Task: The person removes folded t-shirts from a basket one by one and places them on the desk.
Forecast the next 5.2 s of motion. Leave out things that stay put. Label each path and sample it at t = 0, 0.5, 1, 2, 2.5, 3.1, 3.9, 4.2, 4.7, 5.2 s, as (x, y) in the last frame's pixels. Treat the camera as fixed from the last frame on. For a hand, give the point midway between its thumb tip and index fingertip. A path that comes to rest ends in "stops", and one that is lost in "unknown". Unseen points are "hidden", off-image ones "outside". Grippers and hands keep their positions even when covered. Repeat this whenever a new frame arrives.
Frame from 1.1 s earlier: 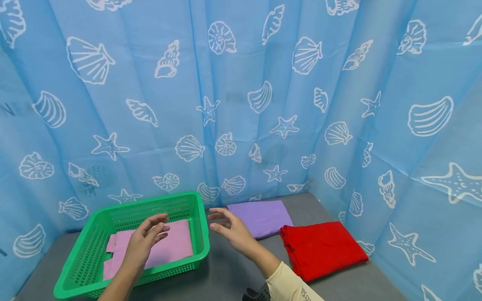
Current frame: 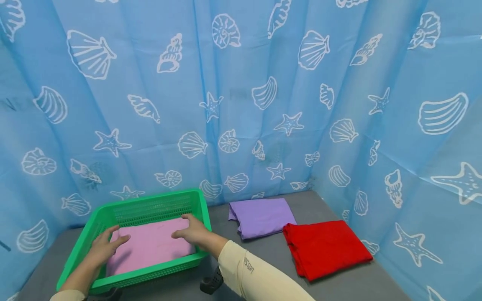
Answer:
pink folded t-shirt: (149, 246) (149, 246) (148, 245) (147, 244) (144, 241) (142, 233) (148, 229) (153, 229) (161, 228) (169, 233)
right hand: (180, 225) (180, 227) (181, 229) (177, 234) (178, 229) (176, 217) (185, 212) (189, 211) (199, 211) (209, 214)

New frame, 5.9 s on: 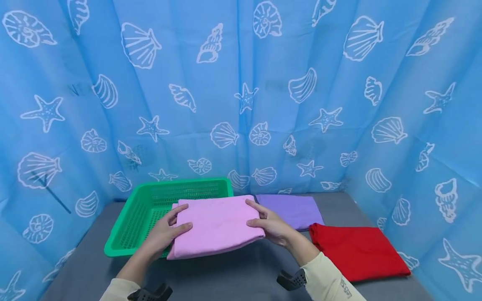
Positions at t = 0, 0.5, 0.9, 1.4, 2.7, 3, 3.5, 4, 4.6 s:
pink folded t-shirt: (216, 225) (229, 229) (238, 233) (254, 238) (281, 244) (286, 248) (283, 248) stops
left hand: (195, 214) (206, 218) (215, 221) (229, 226) (259, 236) (264, 242) (261, 243) stops
right hand: (250, 211) (263, 214) (271, 218) (288, 225) (313, 233) (316, 236) (314, 239) (314, 243) (314, 244)

